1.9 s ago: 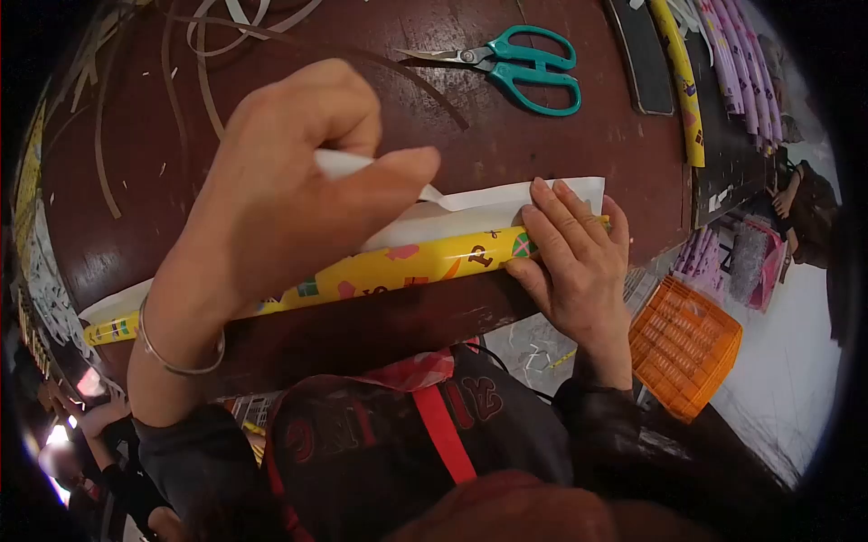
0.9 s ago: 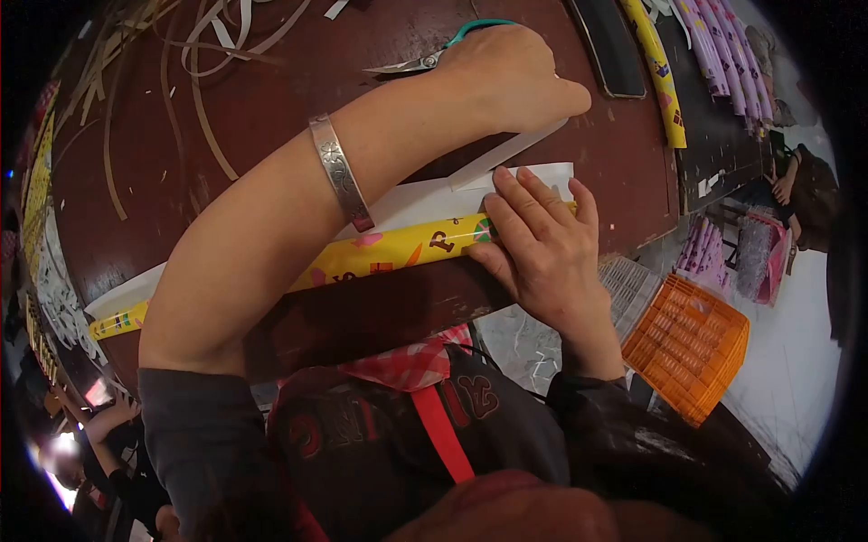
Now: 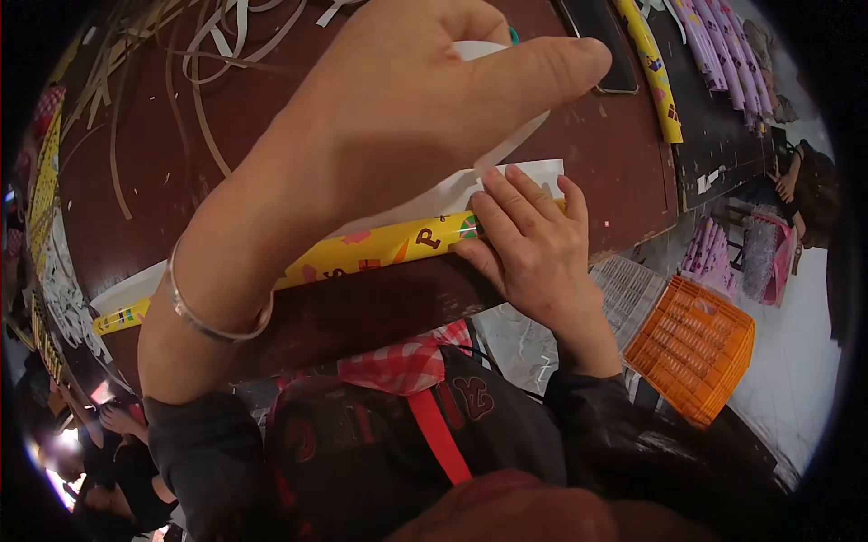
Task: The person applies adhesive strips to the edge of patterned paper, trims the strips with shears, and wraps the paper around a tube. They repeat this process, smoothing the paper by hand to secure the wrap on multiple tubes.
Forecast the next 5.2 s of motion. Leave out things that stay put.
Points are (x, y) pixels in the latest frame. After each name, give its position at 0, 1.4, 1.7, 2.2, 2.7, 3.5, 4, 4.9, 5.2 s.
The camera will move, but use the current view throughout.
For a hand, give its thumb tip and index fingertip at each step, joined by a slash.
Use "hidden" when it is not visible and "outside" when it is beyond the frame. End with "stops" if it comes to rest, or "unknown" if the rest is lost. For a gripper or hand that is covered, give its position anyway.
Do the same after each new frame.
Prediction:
white double-sided tape roll: (477, 54) (258, 239) (249, 233) (245, 232) (237, 226) (222, 135) (216, 179) (239, 233) (239, 248)
left hand: (547, 86)/(488, 115) (289, 251)/(246, 250) (279, 237)/(239, 246) (269, 227)/(236, 245) (264, 213)/(232, 239) (256, 117)/(225, 150) (257, 163)/(208, 186) (267, 223)/(233, 239) (268, 237)/(236, 253)
right hand: (458, 247)/(485, 200) (465, 254)/(491, 215) (466, 253)/(497, 215) (467, 254)/(497, 215) (466, 255)/(498, 222) (467, 252)/(496, 215) stops

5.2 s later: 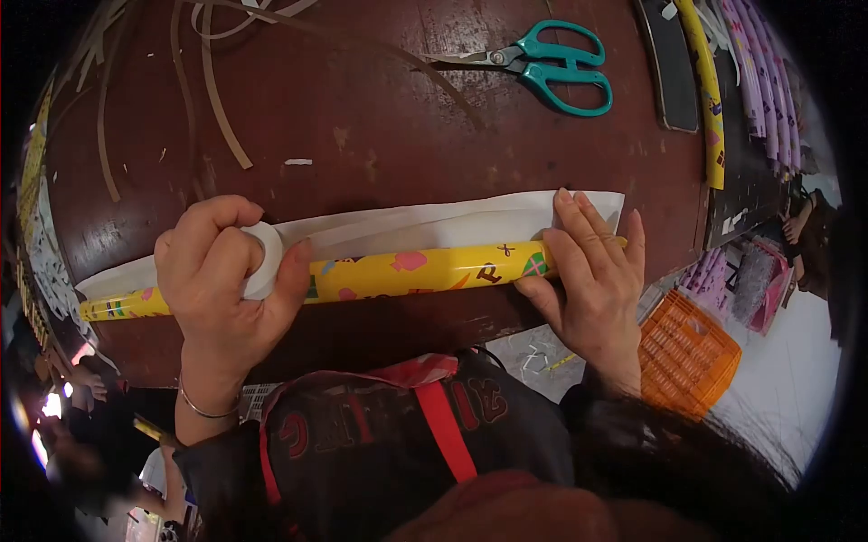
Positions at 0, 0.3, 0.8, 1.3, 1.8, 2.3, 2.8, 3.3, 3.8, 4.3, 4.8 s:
white double-sided tape roll: (256, 260) (238, 190) (382, 5) (269, 121) (215, 217) (229, 230) (239, 232) (227, 226) (243, 233) (248, 229) (252, 224)
left hand: (292, 246)/(253, 268) (277, 173)/(220, 207) (384, 52)/(303, 88) (530, 31)/(450, 78) (276, 204)/(235, 243) (251, 222)/(237, 239) (268, 229)/(232, 245) (257, 215)/(221, 239) (274, 222)/(237, 246) (276, 215)/(236, 241) (281, 213)/(241, 235)

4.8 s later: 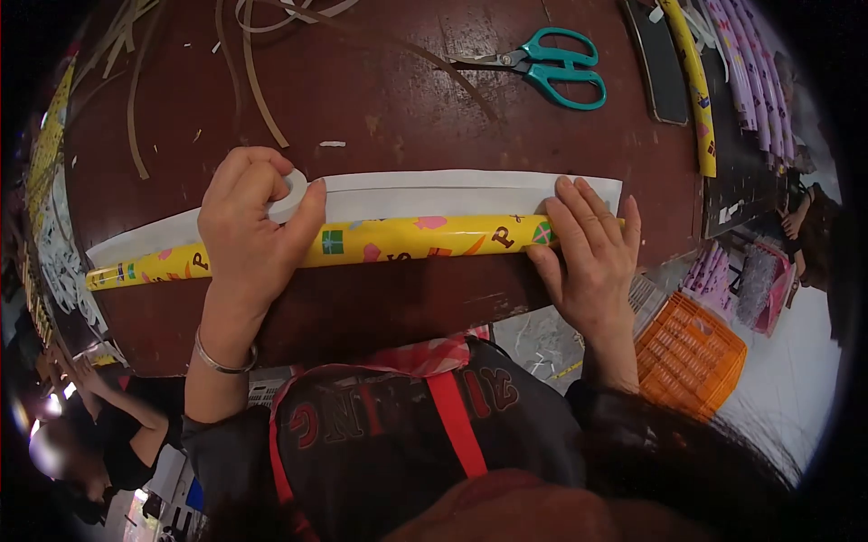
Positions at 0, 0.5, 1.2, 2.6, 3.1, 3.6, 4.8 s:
yellow patterned paper-wrapped tube: (381, 240) (380, 232) (374, 229) (374, 225) (366, 222) (368, 217) (336, 194)
teal-handled scissors: (533, 64) (533, 64) (533, 64) (533, 64) (533, 64) (533, 64) (578, 208)
left hand: (312, 187)/(274, 203) (315, 193)/(272, 208) (306, 187)/(266, 203) (310, 177)/(269, 194) (310, 197)/(282, 189) (318, 213)/(298, 195) (300, 186)/(309, 176)
right hand: (525, 247)/(552, 208) (494, 245)/(515, 203) (511, 240)/(529, 199) (436, 245)/(437, 203) (438, 237)/(434, 199) (438, 236)/(435, 197) (583, 242)/(604, 206)

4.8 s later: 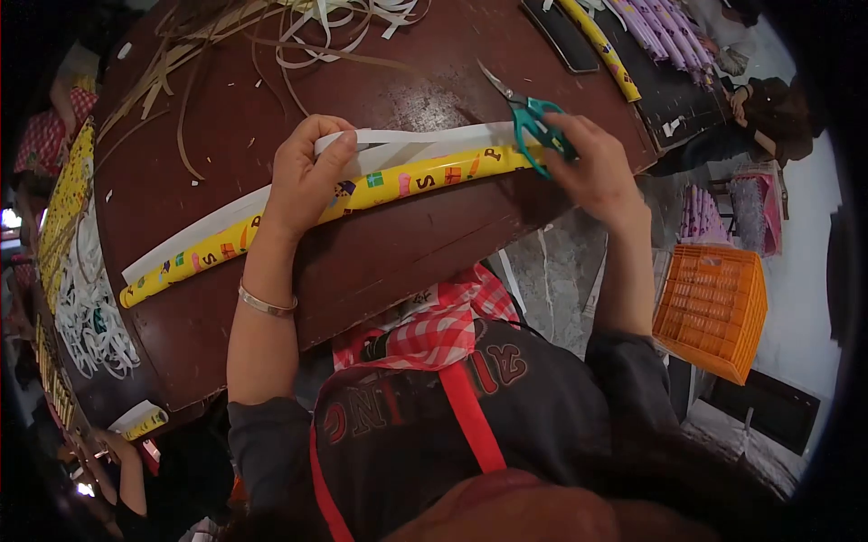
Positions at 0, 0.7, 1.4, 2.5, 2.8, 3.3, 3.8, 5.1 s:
yellow patterned paper-wrapped tube: (382, 186) (382, 186) (382, 186) (382, 186) (382, 186) (382, 186) (382, 186) (393, 201)
white double-sided tape roll: (334, 144) (355, 124) (371, 117) (381, 113) (375, 112) (347, 108) (274, 96) (329, 69)
teal-handled scissors: (529, 118) (485, 176) (458, 177) (453, 179) (455, 177) (471, 179) (533, 75) (500, 61)
left hand: (353, 134)/(351, 142) (353, 118)/(357, 130) (368, 125)/(367, 128) (375, 128)/(371, 128) (373, 127)/(370, 128) (329, 99)/(346, 115) (240, 100)/(268, 102) (383, 194)/(381, 187)
right hand: (547, 150)/(547, 116) (498, 208)/(514, 176) (459, 210)/(494, 178) (454, 205)/(489, 183) (456, 201)/(492, 180) (481, 209)/(507, 178) (530, 86)/(556, 73) (480, 170)/(487, 161)

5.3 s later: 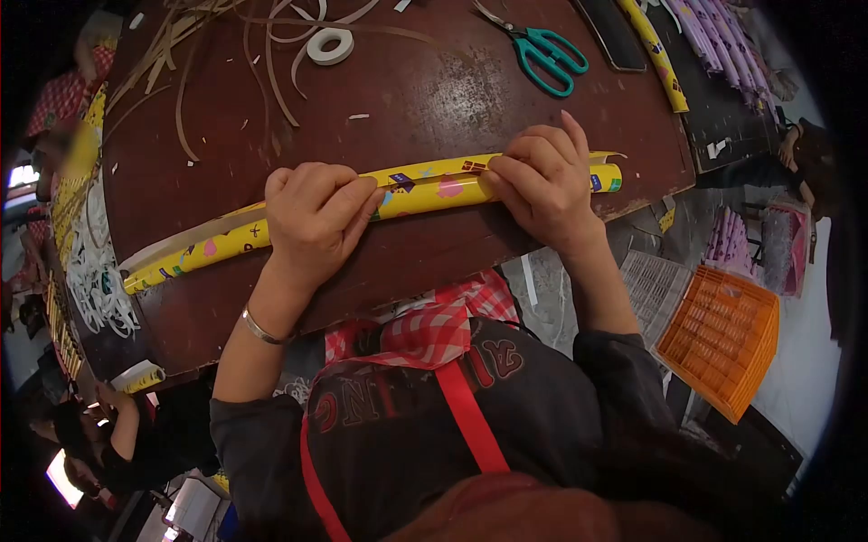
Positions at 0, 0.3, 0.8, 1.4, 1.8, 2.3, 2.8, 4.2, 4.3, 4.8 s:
yellow patterned paper-wrapped tube: (393, 194) (387, 185) (372, 179) (421, 180) (424, 183) (439, 176) (432, 180) (437, 184) (439, 184) (439, 192)
left hand: (374, 192)/(369, 187) (368, 168)/(364, 156) (366, 155)/(361, 149) (538, 134)/(543, 127) (556, 132)/(552, 122) (572, 127)/(564, 114) (576, 128)/(570, 118) stops
right hand: (489, 174)/(498, 167) (486, 144)/(489, 126) (531, 178)/(555, 145) (525, 185)/(553, 157) (530, 193)/(558, 163) (536, 190)/(564, 167) (534, 191)/(562, 170) (535, 195)/(564, 166) (535, 195)/(565, 168) (542, 194)/(566, 160)

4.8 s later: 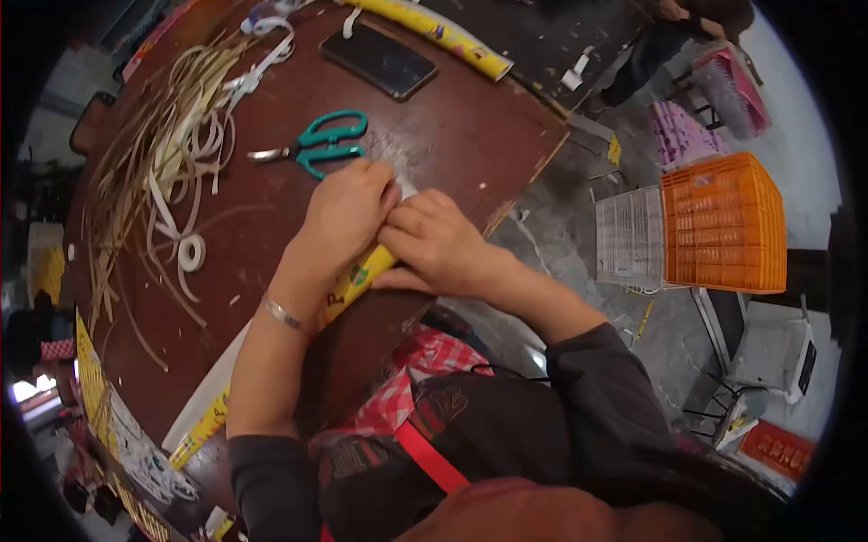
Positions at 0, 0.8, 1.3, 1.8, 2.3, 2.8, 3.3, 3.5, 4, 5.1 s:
yellow patterned paper-wrapped tube: (325, 314) (326, 313) (328, 310) (315, 317) (279, 348) (282, 348) (286, 346) (289, 346) (296, 339) hidden
white tape backing strip: hidden hidden hidden (379, 192) (289, 251) (254, 309) (150, 321) (156, 324) (143, 334) (143, 334)
left hand: (392, 188)/(381, 189) (402, 178)/(384, 178) (405, 182)/(390, 178) (369, 175)/(358, 177) (246, 255)/(241, 261) (201, 344)/(204, 351) (123, 349)/(125, 345) (136, 329)/(129, 319) (275, 314)/(274, 298) (278, 300)/(269, 298)
right hand: (382, 283)/(384, 240) (388, 282)/(387, 236) (386, 279)/(385, 234) (387, 280)/(386, 236) (389, 275)/(385, 234) (393, 271)/(386, 229) stops

